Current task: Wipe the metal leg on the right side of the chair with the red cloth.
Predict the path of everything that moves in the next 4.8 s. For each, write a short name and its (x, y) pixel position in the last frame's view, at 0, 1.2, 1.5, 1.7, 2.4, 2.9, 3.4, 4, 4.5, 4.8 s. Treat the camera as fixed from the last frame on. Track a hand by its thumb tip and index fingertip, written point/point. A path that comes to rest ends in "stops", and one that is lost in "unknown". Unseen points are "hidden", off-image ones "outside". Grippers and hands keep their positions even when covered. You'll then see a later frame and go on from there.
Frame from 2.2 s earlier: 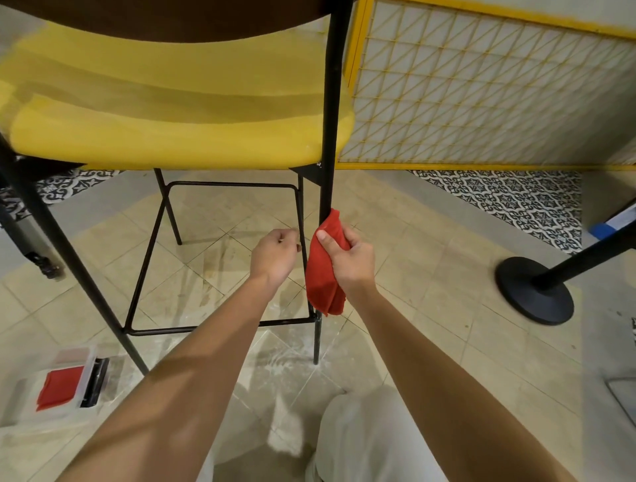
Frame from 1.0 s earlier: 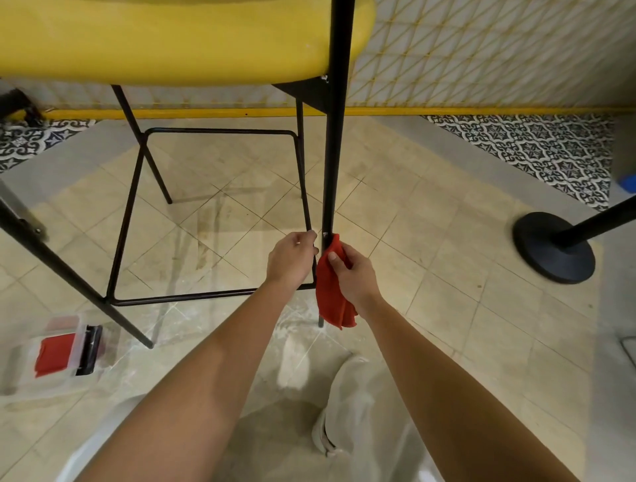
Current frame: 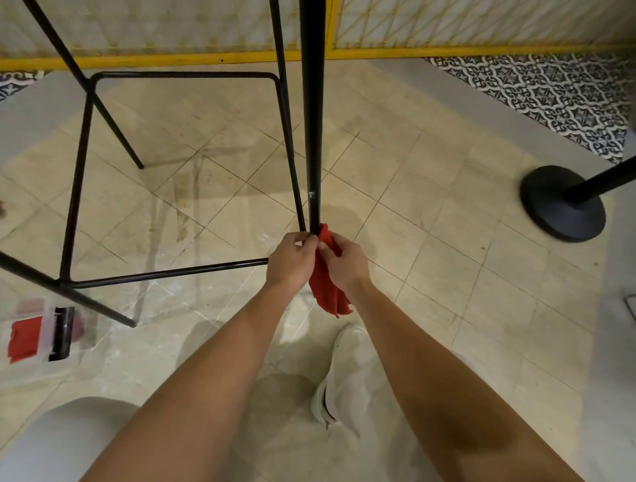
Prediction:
red cloth: (326, 276) (281, 234) (320, 226) (322, 217) (321, 216) (317, 266) (319, 258) (304, 259) (307, 258) (308, 274)
left hand: (313, 231)/(308, 233) (273, 218)/(257, 187) (303, 199)/(290, 167) (308, 192)/(294, 171) (309, 195)/(295, 174) (309, 244)/(315, 227) (305, 231)/(309, 217) (303, 257)/(304, 236) (309, 256)/(307, 245) (309, 266)/(311, 260)
right hand: (321, 238)/(321, 227) (358, 201)/(328, 214) (361, 199)/(336, 199) (352, 194)/(327, 199) (349, 190)/(324, 193) (356, 187)/(333, 196) (348, 193)/(324, 205) (335, 204)/(318, 217) (344, 209)/(326, 224) (337, 238)/(327, 265)

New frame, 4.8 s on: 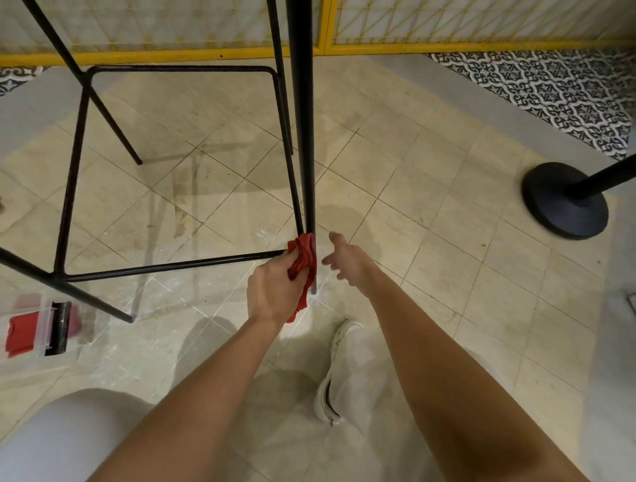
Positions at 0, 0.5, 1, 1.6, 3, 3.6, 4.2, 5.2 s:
red cloth: (303, 268) (307, 272) (313, 259) (316, 270) (307, 277) (310, 282) (310, 286) (313, 297)
left hand: (304, 261)/(306, 254) (304, 251)/(296, 229) (317, 252)/(302, 247) (286, 229)/(291, 230) (295, 250)/(302, 253) (294, 260)/(302, 259) (299, 262)/(302, 262) (304, 264)/(309, 266)
right hand: (332, 231)/(323, 260) (316, 254)/(310, 266) (318, 275)/(319, 261) (328, 248)/(345, 235) (317, 255)/(326, 243) (322, 259)/(322, 251) (323, 265)/(319, 259) (322, 275)/(316, 277)

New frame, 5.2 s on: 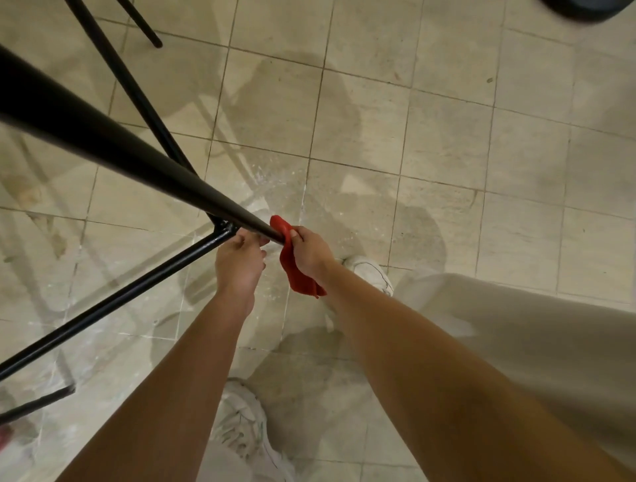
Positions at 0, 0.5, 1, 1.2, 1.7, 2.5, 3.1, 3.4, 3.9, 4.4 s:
red cloth: (292, 260) (284, 256) (291, 267) (301, 281) (292, 309) (285, 251) (281, 253) (283, 250) (296, 258) (291, 253)
left hand: (254, 228)/(264, 225) (252, 230)/(259, 230) (272, 243)/(272, 242) (283, 249)/(279, 252) (230, 283)/(219, 267) (255, 236)/(241, 232) (281, 243)/(256, 232) (277, 242)/(261, 220) (288, 253)/(284, 229) (283, 251)/(281, 226)
right hand: (290, 227)/(284, 229) (288, 224)/(276, 223) (283, 235)/(283, 227) (283, 258)/(282, 244) (264, 295)/(284, 264) (308, 218)/(289, 214) (287, 223)/(276, 243) (307, 218)/(292, 236) (312, 209)/(295, 225) (316, 215)/(296, 229)

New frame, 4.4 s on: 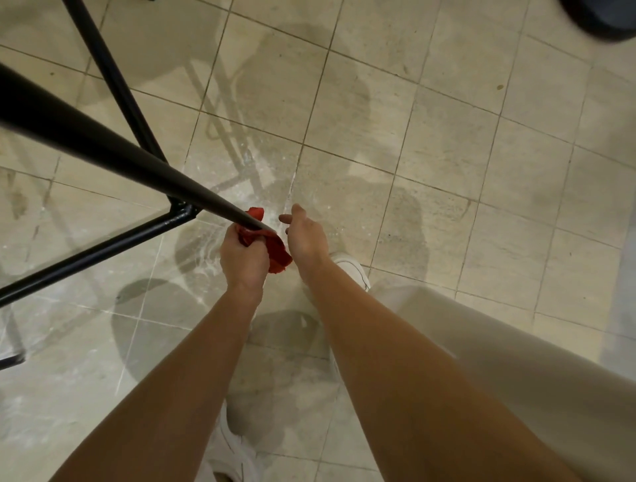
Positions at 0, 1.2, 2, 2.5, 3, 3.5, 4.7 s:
red cloth: (268, 244) (241, 247) (203, 311) (167, 246) (161, 209) outside outside
left hand: (259, 240)/(260, 213) (223, 214)/(208, 213) (185, 254)/(188, 268) (162, 214)/(153, 225) (139, 197)/(146, 177) outside outside
right hand: (299, 207)/(277, 218) (282, 187)/(245, 208) (248, 182)/(221, 202) (260, 161)/(233, 175) (222, 180)/(208, 195) (137, 233)/(160, 226) outside

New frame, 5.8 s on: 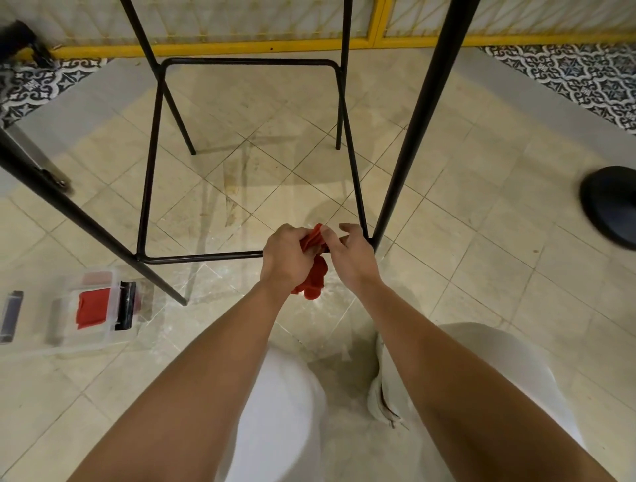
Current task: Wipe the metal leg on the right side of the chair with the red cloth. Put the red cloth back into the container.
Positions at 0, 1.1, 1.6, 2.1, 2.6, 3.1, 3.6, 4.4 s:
red cloth: (314, 263) (102, 279) outside (2, 311) (43, 293) (70, 300) (75, 303) (59, 302)
left hand: (315, 237)/(314, 229) (79, 256)/(89, 249) outside outside (18, 295)/outside (46, 310)/(53, 297) (68, 311)/(67, 298) (65, 309)/(64, 295)
right hand: (325, 224)/(335, 224) (81, 273)/(101, 256) outside/(13, 313) (9, 324)/(14, 270) (56, 281)/(50, 269) (75, 287)/(69, 281) (79, 300)/(78, 295) (73, 296)/(70, 293)

